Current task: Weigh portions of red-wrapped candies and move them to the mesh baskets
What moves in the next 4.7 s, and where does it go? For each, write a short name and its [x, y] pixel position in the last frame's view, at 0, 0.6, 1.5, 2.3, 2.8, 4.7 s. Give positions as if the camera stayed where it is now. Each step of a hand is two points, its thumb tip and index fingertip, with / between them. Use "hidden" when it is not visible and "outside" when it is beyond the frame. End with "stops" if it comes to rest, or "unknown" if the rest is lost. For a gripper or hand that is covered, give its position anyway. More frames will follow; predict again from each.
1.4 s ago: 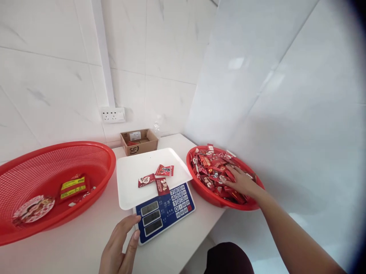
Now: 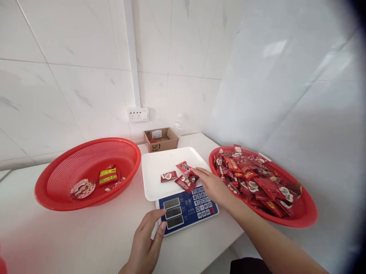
red mesh basket: outside outside outside outside outside [23, 192]
left hand: [163, 222]/[167, 213] [164, 223]/[168, 214] [166, 225]/[171, 216] [164, 225]/[168, 216] [146, 203]/[146, 192] [2, 231]/[47, 199]
right hand: [204, 179]/[191, 169] [187, 176]/[184, 165] [231, 170]/[225, 162] [218, 181]/[214, 173] [223, 190]/[222, 180] [223, 191]/[219, 180]

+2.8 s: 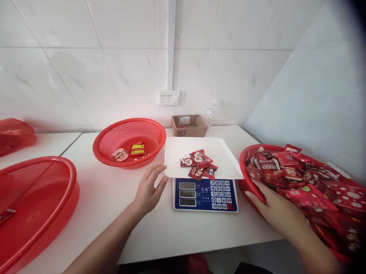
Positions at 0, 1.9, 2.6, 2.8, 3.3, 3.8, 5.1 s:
red mesh basket: [31, 209] [85, 147] [129, 146] [131, 148] stops
left hand: [164, 176]/[165, 167] [77, 166]/[98, 154] [136, 166]/[141, 159] [152, 163]/[154, 157] [193, 168]/[199, 155] [153, 141]/[158, 134] [157, 134]/[157, 128]

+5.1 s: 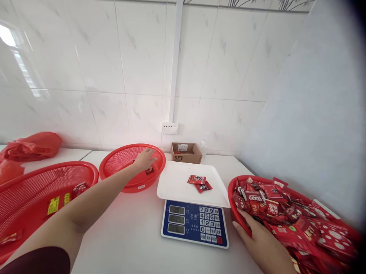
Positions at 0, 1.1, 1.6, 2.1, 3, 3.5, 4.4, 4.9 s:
bright red printed candy: [197, 180] [158, 154] hidden hidden hidden hidden hidden hidden
pinkish-red candy packet: hidden hidden hidden hidden [279, 243] [223, 185] [183, 187] [183, 187]
left hand: [156, 157]/[156, 152] [162, 154]/[166, 148] [147, 161]/[147, 159] [153, 165]/[150, 164] [169, 209]/[173, 202] [163, 207]/[166, 202] stops
right hand: [237, 219]/[237, 210] [237, 220]/[238, 211] [239, 224]/[241, 212] [238, 222]/[241, 211] [280, 250]/[271, 230] [229, 185]/[229, 178] [304, 217]/[297, 206] [230, 178]/[230, 180]

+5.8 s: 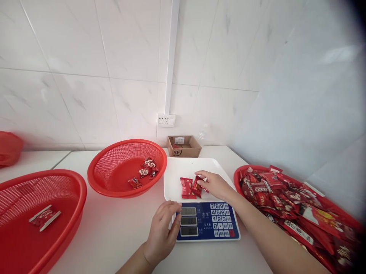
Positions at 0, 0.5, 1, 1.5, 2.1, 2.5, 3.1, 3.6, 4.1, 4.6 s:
red candy with white dots: [197, 186] [197, 186] [194, 178] [208, 184] stops
bunch of red and white candies: hidden hidden hidden hidden hidden hidden [291, 185] [197, 183] [195, 183] [191, 182]
left hand: [177, 216]/[182, 207] [178, 217]/[183, 208] [180, 215]/[181, 206] [181, 217]/[180, 207] [181, 216]/[182, 208] [181, 217]/[182, 209] [181, 216]/[185, 211] [180, 216]/[186, 216] stops
right hand: [199, 181]/[194, 174] [195, 193]/[192, 178] [197, 177]/[193, 174] [283, 198]/[276, 184] [269, 209]/[263, 194] [272, 205]/[263, 195] [283, 183]/[283, 179] [199, 183]/[196, 175] [199, 174]/[198, 166] [181, 192]/[181, 177]

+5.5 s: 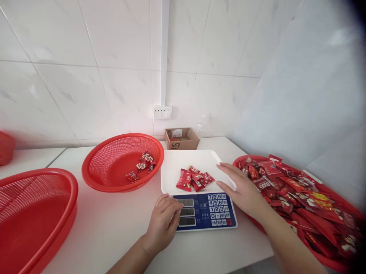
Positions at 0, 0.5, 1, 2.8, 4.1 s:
left hand: [177, 209]/[184, 209] [175, 208]/[181, 201] [173, 201]/[173, 189] stops
right hand: [219, 180]/[215, 166] [259, 201]/[258, 191] [260, 202]/[259, 193] [259, 200]/[261, 193] [259, 200]/[262, 191]

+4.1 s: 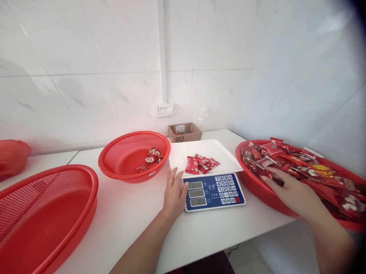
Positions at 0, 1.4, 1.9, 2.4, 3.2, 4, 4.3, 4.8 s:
red mesh basket: [41, 219] [41, 219] [0, 240] [41, 239] [143, 151] stops
red mesh basket: [134, 155] [134, 155] [134, 155] [134, 155] hidden [68, 157] stops
pinkish-red candy packet: [192, 165] [192, 165] [192, 165] [192, 165] [192, 165] [196, 163] [179, 148] [132, 155]
left hand: [184, 183]/[184, 173] [138, 173]/[135, 167] [82, 181]/[102, 166] [101, 185]/[112, 172] unknown

